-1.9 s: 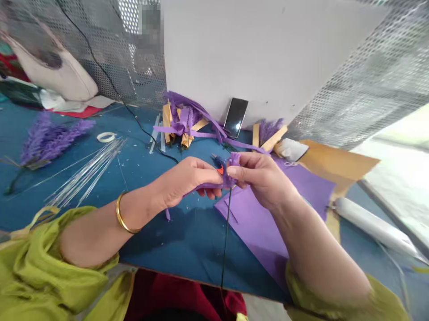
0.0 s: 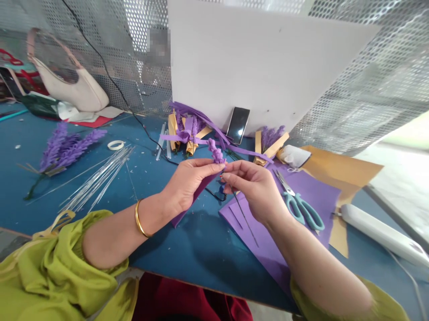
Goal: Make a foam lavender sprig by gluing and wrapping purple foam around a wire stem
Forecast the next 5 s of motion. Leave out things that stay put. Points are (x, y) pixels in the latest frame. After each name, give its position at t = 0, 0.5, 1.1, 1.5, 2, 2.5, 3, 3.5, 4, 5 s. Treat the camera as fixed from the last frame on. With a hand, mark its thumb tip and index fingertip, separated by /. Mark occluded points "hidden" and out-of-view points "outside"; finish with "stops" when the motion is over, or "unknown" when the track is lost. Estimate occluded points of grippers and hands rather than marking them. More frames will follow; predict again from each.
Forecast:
purple foam lavender sprig on wire stem: (222, 164) (221, 165) (220, 169) (214, 164) (192, 140) (201, 148) (180, 135) (191, 141) (200, 146) (199, 147)
blue hot glue gun: (223, 183) (223, 183) (223, 183) (223, 183) (223, 183) (234, 173) (257, 162) (238, 170) (227, 176) (224, 178)
left hand: (228, 166)/(226, 164) (228, 161)/(224, 167) (229, 164)/(222, 168) (222, 160)/(217, 164) (197, 132)/(193, 137) (205, 140)/(206, 145) (180, 126)/(179, 132) (193, 133)/(193, 139) (206, 140)/(204, 146) (205, 138)/(205, 144)
right hand: (220, 173)/(225, 172) (229, 172)/(225, 165) (233, 171)/(224, 173) (245, 160)/(241, 153) (246, 167)/(249, 184) (231, 180)/(236, 183) (247, 167)/(247, 169) (231, 180)/(230, 177) (224, 188)/(228, 181) (225, 187)/(232, 186)

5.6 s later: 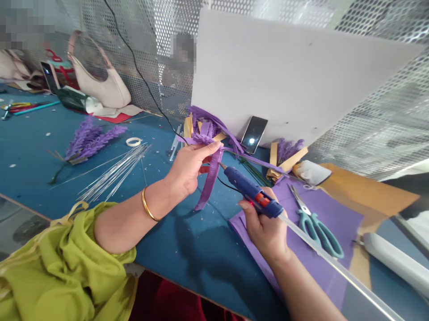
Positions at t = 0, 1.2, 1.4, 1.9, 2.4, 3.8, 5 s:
purple foam lavender sprig on wire stem: (217, 148) (210, 143) (210, 144) (212, 144) (225, 162) (235, 180) (227, 175)
blue hot glue gun: (253, 193) (247, 196) (244, 198) (250, 182) (241, 192) (237, 193) (237, 193)
left hand: (224, 142)/(220, 148) (217, 135)/(212, 142) (215, 135)/(210, 141) (215, 136)/(213, 142) (233, 156)/(230, 162) (242, 177)/(238, 183) (231, 172)/(230, 185)
right hand: (242, 198)/(248, 201) (235, 202)/(244, 202) (231, 203)/(242, 202) (250, 179)/(238, 191) (238, 203)/(253, 216) (238, 181)/(239, 185) (239, 181)/(227, 177)

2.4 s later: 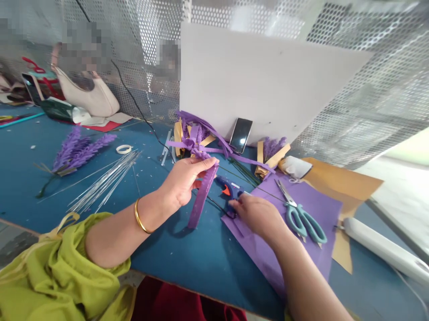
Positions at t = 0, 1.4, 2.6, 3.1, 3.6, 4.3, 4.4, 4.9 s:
purple foam lavender sprig on wire stem: (212, 163) (223, 179) (215, 176) (224, 179) (226, 184) (224, 187) (225, 187) (227, 192)
left hand: (219, 158)/(217, 163) (229, 176)/(226, 183) (219, 172)/(219, 185) (224, 175)/(226, 188) (230, 181)/(230, 193) (226, 192)/(226, 194) (228, 192)/(226, 194) (229, 194)/(226, 199)
right hand: (229, 202)/(243, 212) (225, 180)/(227, 184) (226, 180)/(216, 178) (241, 170)/(235, 173) (224, 181)/(228, 185) (221, 185)/(229, 188) (220, 186)/(230, 188) (226, 187)/(223, 187)

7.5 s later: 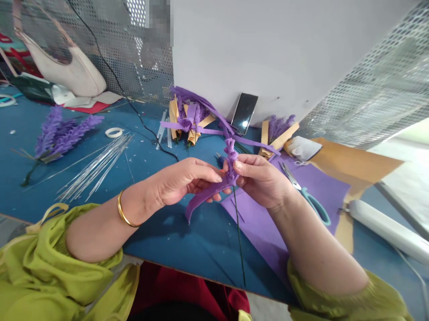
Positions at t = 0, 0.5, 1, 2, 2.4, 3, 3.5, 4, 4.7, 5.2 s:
purple foam lavender sprig on wire stem: (232, 173) (230, 175) (229, 175) (229, 173) (228, 173) (225, 174) (224, 174) (223, 172) (221, 171) (210, 156)
left hand: (226, 180)/(229, 187) (225, 181)/(227, 188) (232, 184)/(229, 188) (224, 173)/(229, 184) (228, 180)/(226, 186) (228, 184)/(227, 189) (225, 186)/(228, 175) (230, 179)/(226, 160) (233, 178)/(230, 178) (216, 148)/(215, 158)
right hand: (232, 162)/(226, 169) (227, 164)/(233, 175) (218, 162)/(236, 172) (229, 159)/(226, 168) (224, 160)/(232, 174) (219, 163)/(239, 176) (218, 164)/(237, 176) (223, 158)/(228, 171) (224, 158)/(227, 169) (215, 172)/(220, 181)

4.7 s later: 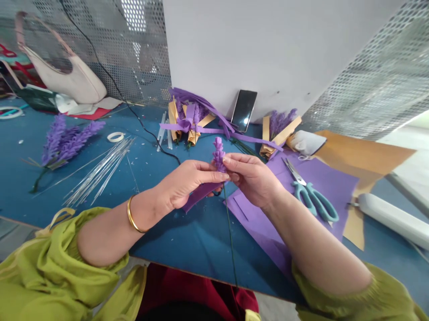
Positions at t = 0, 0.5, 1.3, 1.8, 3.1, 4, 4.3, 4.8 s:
purple foam lavender sprig on wire stem: (221, 170) (209, 155) (181, 130) (183, 129) (198, 140) (199, 141) (199, 141) (196, 136)
blue hot glue gun: (220, 161) (220, 161) (224, 169) (228, 162) (241, 175) (236, 177) stops
left hand: (233, 176)/(231, 176) (215, 147)/(215, 157) (182, 125)/(179, 132) (182, 123)/(182, 131) (202, 134)/(208, 140) (203, 136)/(210, 140) (202, 133)/(207, 140) (199, 132)/(205, 137)
right hand: (223, 157)/(227, 168) (215, 171)/(221, 180) (220, 172)/(231, 193) (232, 169)/(233, 176) (229, 186)/(230, 181) (225, 187)/(233, 187) (225, 188)/(234, 190) (223, 189)/(235, 193)

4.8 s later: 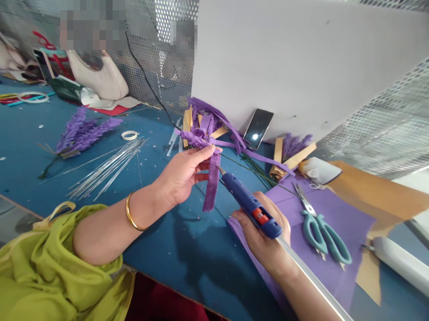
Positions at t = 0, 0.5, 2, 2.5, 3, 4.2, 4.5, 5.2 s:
purple foam lavender sprig on wire stem: (212, 149) (216, 157) (212, 149) (210, 146) (207, 144) (214, 153) (218, 160) (238, 189)
blue hot glue gun: (251, 204) (256, 201) (249, 205) (248, 208) (246, 209) (246, 191) (222, 189) hidden
left hand: (217, 146)/(221, 152) (223, 151)/(226, 157) (217, 146)/(220, 153) (213, 142)/(215, 151) (211, 141)/(211, 149) (219, 148)/(222, 156) (227, 157)/(231, 164) (247, 193)/(240, 197)
right hand: (232, 208)/(245, 215) (236, 205)/(246, 212) (232, 210)/(248, 219) (230, 211)/(250, 224) (230, 213)/(249, 225) (240, 186)/(236, 195) (266, 222)/(277, 233) (242, 184)/(239, 182)

